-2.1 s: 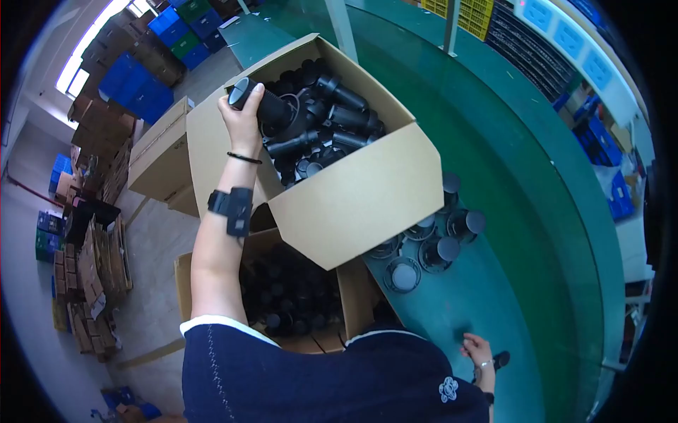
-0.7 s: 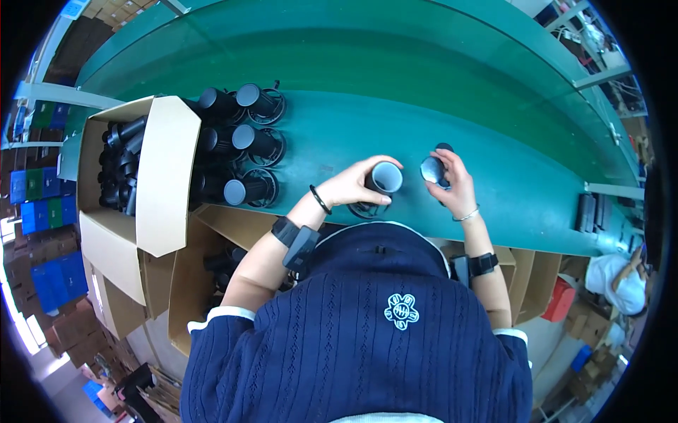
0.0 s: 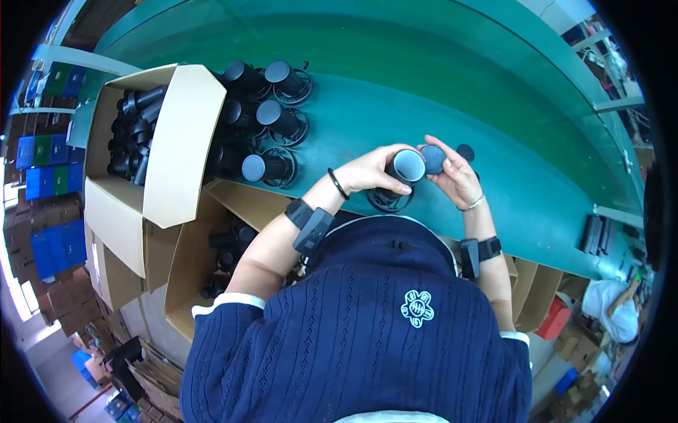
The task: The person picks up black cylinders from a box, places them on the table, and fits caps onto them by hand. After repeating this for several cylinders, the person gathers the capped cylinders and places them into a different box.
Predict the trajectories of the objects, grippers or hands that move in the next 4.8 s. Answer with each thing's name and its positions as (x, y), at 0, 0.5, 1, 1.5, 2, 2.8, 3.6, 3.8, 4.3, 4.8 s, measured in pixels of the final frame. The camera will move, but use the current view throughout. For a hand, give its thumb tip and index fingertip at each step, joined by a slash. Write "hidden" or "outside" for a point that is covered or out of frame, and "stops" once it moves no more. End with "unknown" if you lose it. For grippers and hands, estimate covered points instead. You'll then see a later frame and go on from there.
black flanged cylinder: (399, 177) (382, 159) (392, 164) stops
round black cap: (432, 160) (444, 152) (411, 162) stops
left hand: (410, 193)/(423, 159) (403, 152)/(392, 131) (409, 184)/(409, 148) (418, 184)/(412, 150) (418, 180)/(412, 155) stops
right hand: (448, 160)/(430, 137) (458, 150)/(440, 133) (417, 177)/(410, 143) (417, 181)/(412, 152) (416, 181)/(410, 155) (417, 181)/(408, 154) (416, 182)/(410, 155) (416, 182)/(409, 156) (415, 182)/(407, 156) (413, 176)/(413, 147)

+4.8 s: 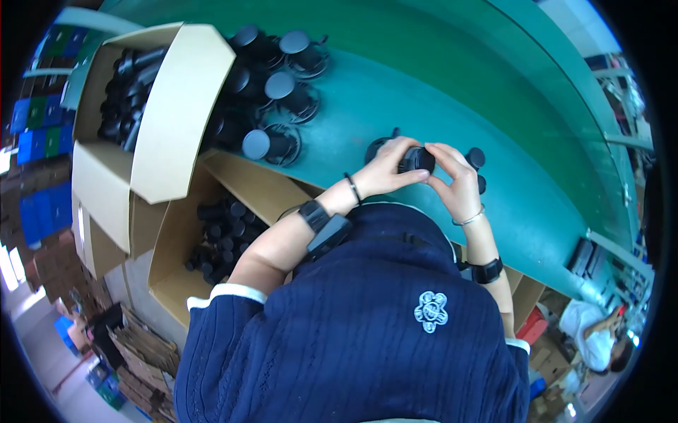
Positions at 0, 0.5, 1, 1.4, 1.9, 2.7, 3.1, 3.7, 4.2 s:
black flanged cylinder: (403, 159) (403, 158) (418, 167) (425, 178) (416, 181) (403, 165) (402, 166) (392, 167) (393, 166)
round black cap: (423, 161) (452, 142) stops
round black cap: hidden (471, 184) (477, 174) (448, 159) (437, 172) (426, 168) (424, 168) (408, 172) (407, 172)
left hand: (423, 178)/(420, 146) (408, 179)/(412, 144) (417, 188)/(433, 156) (427, 204)/(446, 167) (417, 202)/(435, 171) (427, 189)/(426, 155) (426, 187)/(425, 156) (416, 184)/(415, 142) (413, 185)/(413, 139)
right hand: (427, 176)/(433, 146) (478, 178)/(485, 178) (485, 179)/(488, 173) (466, 166)/(458, 155) (446, 182)/(436, 154) (431, 189)/(428, 159) (428, 188)/(425, 158) (414, 169)/(407, 154) (413, 166)/(405, 151)

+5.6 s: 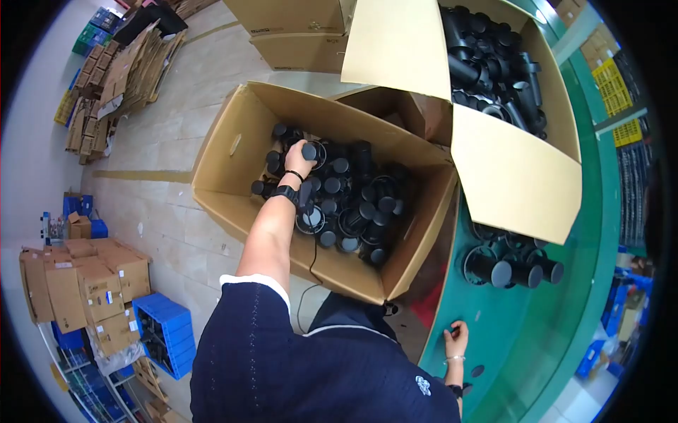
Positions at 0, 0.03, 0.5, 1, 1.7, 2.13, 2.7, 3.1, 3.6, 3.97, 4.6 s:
black flanged cylinder: hidden hidden hidden (533, 90) (538, 100) (620, 179) (520, 320) stops
black flanged cylinder: hidden hidden hidden hidden hidden hidden (495, 109) (503, 75) (409, 80) (397, 131) (496, 313)
black flanged cylinder: hidden hidden hidden hidden hidden hidden hidden (542, 124) (520, 122) (517, 94) (572, 348)
left hand: (313, 162)/(304, 142) (314, 163)/(308, 142) (317, 161)/(312, 142) (328, 121)/(325, 103) (435, 116)/(443, 106) (483, 109)/(482, 104) (501, 115)/(484, 104) (502, 59)/(486, 47) (357, 45)/(353, 32) (360, 131)/(352, 88) (481, 324)/(519, 283)
right hand: (445, 333)/(453, 327) (445, 334)/(453, 328) (526, 336)/(530, 328) (557, 112)/(549, 97) (550, 95)/(549, 91) (640, 218)/(647, 221) (518, 334)/(523, 335) (572, 304)/(581, 298) (537, 143)/(529, 124) (541, 129)/(534, 112) (533, 363)/(548, 357)

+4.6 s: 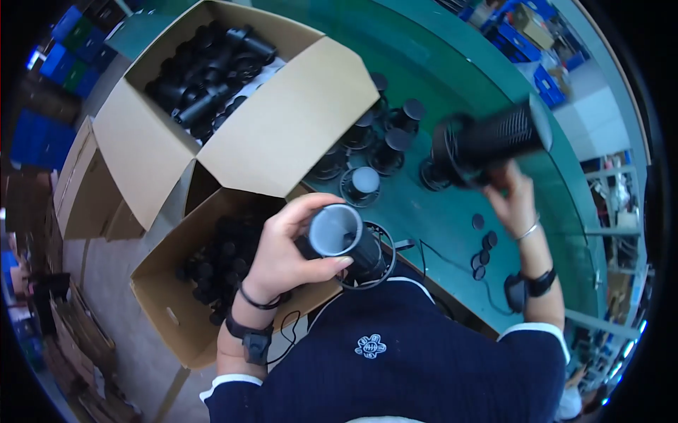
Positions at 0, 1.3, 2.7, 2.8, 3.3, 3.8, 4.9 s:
black flanged cylinder: (350, 243) (449, 257) (458, 258) (456, 258) (452, 253) (456, 252) (458, 253)
black flanged cylinder: (489, 141) (425, 204) stops
round black cap: (478, 221) (478, 221) (478, 221) (478, 221) (477, 234) (499, 251) (477, 256)
left hand: (347, 265)/(339, 202) (450, 264)/(446, 237) (454, 268)/(453, 254) (450, 269)/(451, 255) (456, 262)/(452, 234) (458, 264)/(459, 236) (470, 261)/(466, 243)
right hand: (483, 188)/(487, 169) (460, 269)/(464, 248) (462, 262)/(460, 257) (472, 247)/(470, 241) (481, 232)/(477, 220) (511, 251)/(495, 233) (471, 266)/(476, 246)

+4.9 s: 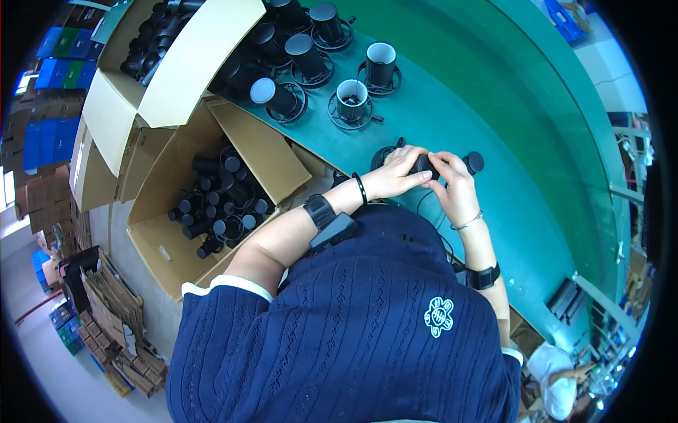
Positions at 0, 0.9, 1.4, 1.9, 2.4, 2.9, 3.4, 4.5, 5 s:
black flanged cylinder: (408, 164) (407, 166) (401, 168) (409, 165) (429, 87) stops
black flanged cylinder: (352, 103) (352, 103) (352, 103) (352, 103) (352, 103) (352, 103) (352, 103) (381, 148) (394, 150)
round black cap: (429, 167) (428, 168) (418, 173) (417, 161) (435, 75) stops
round black cap: hidden hidden hidden hidden (453, 202) (453, 169) (420, 171) (431, 160) (442, 160)
left hand: (428, 176)/(427, 155) (428, 179)/(427, 157) (421, 185)/(421, 146) (424, 174)/(426, 138) (441, 93)/(428, 60) (441, 166)/(438, 151) (413, 174)/(406, 172) (396, 162)/(393, 118) (409, 162)/(409, 127)
right hand: (429, 183)/(433, 155) (429, 184)/(431, 157) (423, 169)/(416, 156) (442, 159)/(435, 148) (450, 207)/(466, 197) (460, 174)/(465, 170) (438, 160)/(415, 151) (450, 160)/(430, 140) (455, 163)/(444, 142)

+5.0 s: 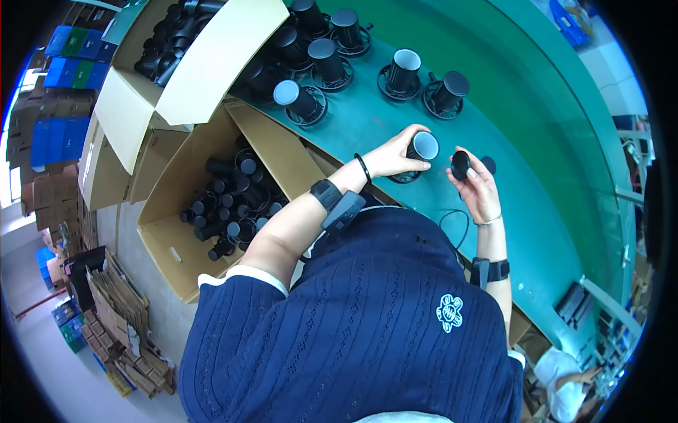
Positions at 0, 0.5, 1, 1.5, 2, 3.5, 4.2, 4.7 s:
black flanged cylinder: (403, 72) (403, 72) (403, 72) (403, 72) (403, 72) (408, 138) (419, 162) (419, 162)
black flanged cylinder: (414, 154) (418, 153) (425, 163) (427, 163) (427, 165) (351, 105) (399, 57) (397, 53)
round black cap: (460, 165) (461, 159) (444, 165) (447, 165) (445, 166) (343, 90) (398, 43) (394, 39)
left hand: (429, 167)/(428, 133) (438, 163)/(436, 135) (441, 191)/(447, 152) (448, 185)/(446, 154) (447, 184)/(447, 157) (373, 120)/(356, 68) (408, 60)/(392, 25) (419, 176)/(433, 135)
right hand: (473, 168)/(461, 147) (464, 171)/(465, 144) (446, 183)/(448, 153) (452, 184)/(449, 157) (448, 185)/(446, 159) (424, 150)/(424, 108) (484, 170)/(494, 158) (513, 172)/(497, 151)

